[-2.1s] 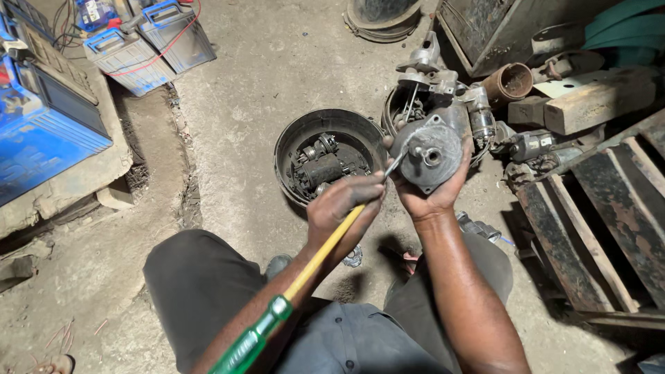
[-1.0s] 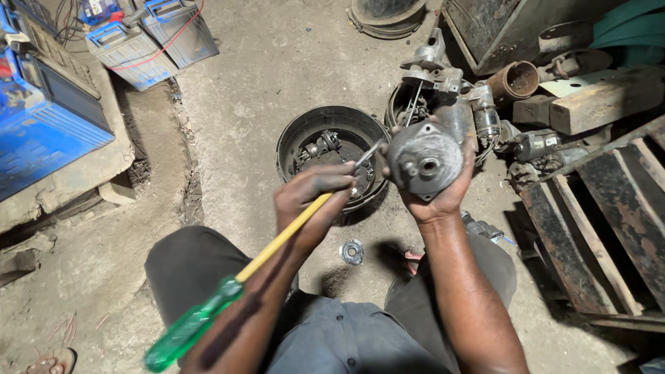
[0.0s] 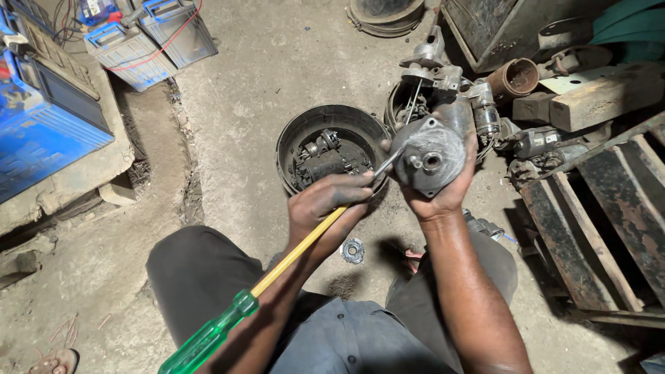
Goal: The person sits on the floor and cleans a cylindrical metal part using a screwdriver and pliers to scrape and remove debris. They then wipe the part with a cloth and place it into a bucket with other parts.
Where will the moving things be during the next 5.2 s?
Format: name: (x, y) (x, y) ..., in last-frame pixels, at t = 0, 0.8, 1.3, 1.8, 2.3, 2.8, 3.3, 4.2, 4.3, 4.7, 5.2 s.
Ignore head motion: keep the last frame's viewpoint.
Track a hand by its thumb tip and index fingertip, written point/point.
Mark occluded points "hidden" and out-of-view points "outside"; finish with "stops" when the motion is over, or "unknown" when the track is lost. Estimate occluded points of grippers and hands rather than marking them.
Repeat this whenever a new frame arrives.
green-handled screwdriver with yellow shaft: (268, 278) (277, 279) (303, 295) (312, 290) (275, 256) (246, 169) (260, 194) (343, 286) (341, 278) (321, 284) (296, 254)
cylindrical metal end cap: (428, 157) (427, 156) (430, 155) (426, 153) (425, 154) (417, 154) (413, 154) (410, 156) (416, 150) (417, 154) (423, 153)
left hand: (370, 200)/(369, 189) (371, 200)/(372, 189) (378, 205)/(377, 198) (383, 207)/(382, 197) (374, 179)/(375, 173) (368, 158)/(365, 155) (366, 162)/(367, 156) (383, 208)/(381, 198) (378, 216)/(377, 208) (377, 202)/(373, 197) (357, 191)/(359, 189)
right hand: (477, 133)/(432, 114) (476, 135)/(433, 116) (478, 133)/(433, 115) (475, 132)/(432, 113) (476, 132)/(430, 113) (461, 135)/(426, 114) (450, 140)/(422, 117) (446, 131)/(426, 118) (456, 134)/(431, 121) (459, 131)/(416, 124) (463, 135)/(419, 124)

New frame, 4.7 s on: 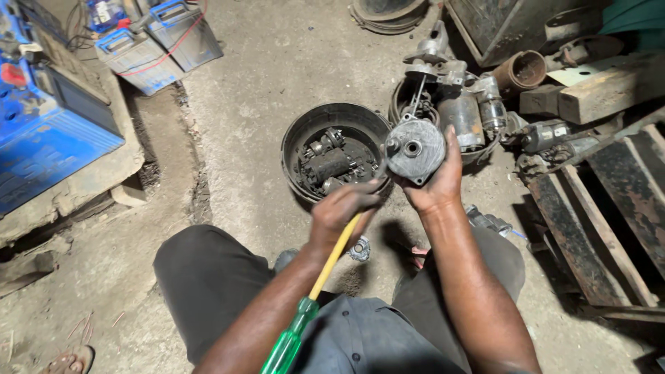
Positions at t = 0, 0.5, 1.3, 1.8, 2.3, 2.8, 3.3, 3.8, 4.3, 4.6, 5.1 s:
green-handled screwdriver with yellow shaft: (321, 280) (295, 251) (244, 208) (225, 211) (318, 130) (301, 120) (214, 148) (272, 211) (289, 223) (292, 229) (283, 217)
cylindrical metal end cap: (415, 150) (420, 148) (364, 173) (356, 194) (440, 173) (437, 203) (432, 149) (419, 149) (411, 157) (407, 159) (413, 154)
left hand: (375, 198)/(371, 193) (355, 188)/(357, 186) (335, 193)/(333, 162) (330, 195)/(337, 173) (336, 137)/(331, 137) (329, 148)/(323, 154) (323, 120)/(323, 114) (359, 183)/(366, 176) (366, 191)/(377, 186) (370, 191)/(380, 183) (361, 191)/(373, 180)
right hand: (456, 126)/(412, 120) (459, 130)/(415, 120) (348, 214)/(385, 126) (338, 238)/(388, 146) (425, 210)/(447, 151) (408, 239)/(493, 193) (411, 183)/(456, 105) (402, 192)/(461, 103) (398, 200)/(444, 115) (397, 203)/(440, 118) (399, 198)/(454, 107)

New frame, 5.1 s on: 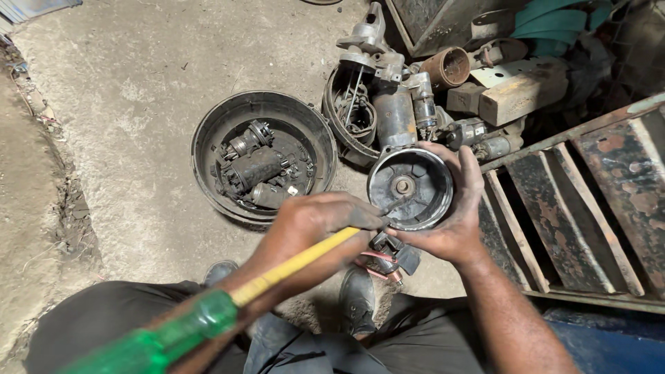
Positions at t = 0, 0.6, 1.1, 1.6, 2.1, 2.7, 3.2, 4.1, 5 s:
green-handled screwdriver with yellow shaft: (258, 286) (276, 324) (255, 297) (281, 327) (282, 308) (256, 282) (244, 247) (300, 312) (335, 332)
cylindrical metal end cap: (409, 188) (406, 188) (395, 196) (396, 191) (386, 195) (386, 193) (385, 194) (388, 187) (390, 185)
left hand: (361, 242)/(372, 226) (373, 256)/(377, 240) (365, 241)/(373, 229) (375, 247)/(373, 235) (368, 241)/(368, 225) (358, 216)/(360, 203) (357, 204)/(361, 193) (365, 229)/(365, 212) (348, 235)/(353, 226)
right hand: (386, 232)/(467, 144) (388, 236)/(466, 144) (379, 244)/(446, 150) (372, 235)/(444, 150) (368, 237)/(430, 159) (367, 232)/(434, 157) (367, 236)/(428, 158) (369, 228)/(437, 152) (371, 229)/(434, 138)

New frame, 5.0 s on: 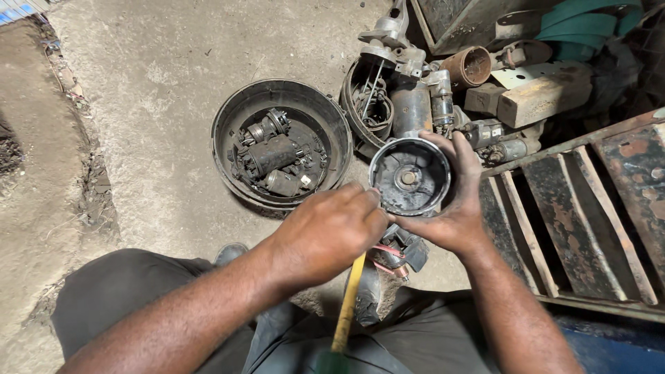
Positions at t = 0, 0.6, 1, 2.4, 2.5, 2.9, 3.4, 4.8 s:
green-handled screwdriver with yellow shaft: (346, 317) (304, 277) (319, 272) (301, 225) (313, 214) (317, 213) (284, 190) (285, 242)
cylindrical metal end cap: (409, 177) (404, 178) (404, 176) (372, 189) (374, 189) (378, 184) (398, 168) (330, 159)
left hand: (364, 224)/(370, 216) (360, 217)/(367, 202) (360, 218)/(362, 204) (342, 152)/(342, 143) (350, 167)/(351, 163) (359, 165)/(346, 167) (309, 226)/(303, 229) (351, 190)/(340, 129)
right hand: (387, 220)/(459, 132) (387, 221)/(454, 132) (388, 218)/(456, 126) (396, 166)/(364, 175) (398, 164)/(364, 174) (402, 161)/(371, 168) (398, 181)/(418, 153) (361, 229)/(365, 187)

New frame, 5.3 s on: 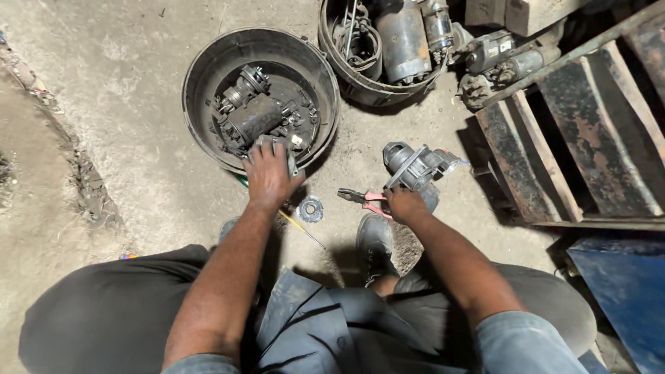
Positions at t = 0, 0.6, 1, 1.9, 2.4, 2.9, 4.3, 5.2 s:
cylindrical metal end cap: (274, 154) (260, 124) (290, 132) (275, 116) (318, 158) (332, 161) (331, 164) (335, 166)
pink-handled pliers: (373, 202) (362, 197) (368, 162) (335, 167) hidden (258, 333) (254, 304) (248, 325)
left hand: (299, 180)/(277, 146) (286, 114)/(256, 100) (245, 90)/(298, 94) (219, 90)/(259, 86) (281, 129)/(329, 129) (288, 128)/(334, 128) (291, 128)/(333, 129) (297, 131)/(337, 132)
right hand: (384, 206)/(386, 191) (370, 196)/(374, 191) (409, 181)/(387, 146) (388, 181)/(389, 136) (368, 148)/(367, 124) (470, 178)/(441, 178) (451, 158)/(429, 156) (447, 155)/(422, 157)

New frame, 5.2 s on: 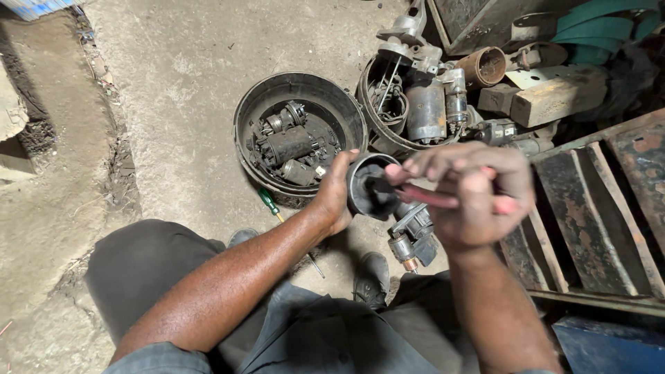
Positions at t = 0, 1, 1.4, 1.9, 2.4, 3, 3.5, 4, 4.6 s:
cylindrical metal end cap: (375, 186) (373, 184) (370, 180) (367, 185) (369, 182) (368, 182) (368, 188) (350, 174) (353, 168)
pink-handled pliers: (416, 186) (416, 184) (436, 180) (413, 181) (410, 188) (415, 181) (430, 185) (393, 182) hidden
left hand: (352, 151)/(382, 160) (350, 149)/(375, 159) (347, 147)/(377, 158) (346, 148)/(376, 158) (348, 148)/(378, 159) (346, 148)/(377, 159) (346, 148)/(372, 157) (334, 143)/(353, 154) (331, 140)/(358, 150)
right hand: (494, 163)/(476, 164) (479, 157)/(464, 162) (509, 164)/(494, 164) (485, 159)/(473, 161) (471, 166)/(461, 166) (478, 162)/(466, 164) (496, 164)/(483, 167) (383, 176)/(383, 177) (352, 218)/(365, 201)

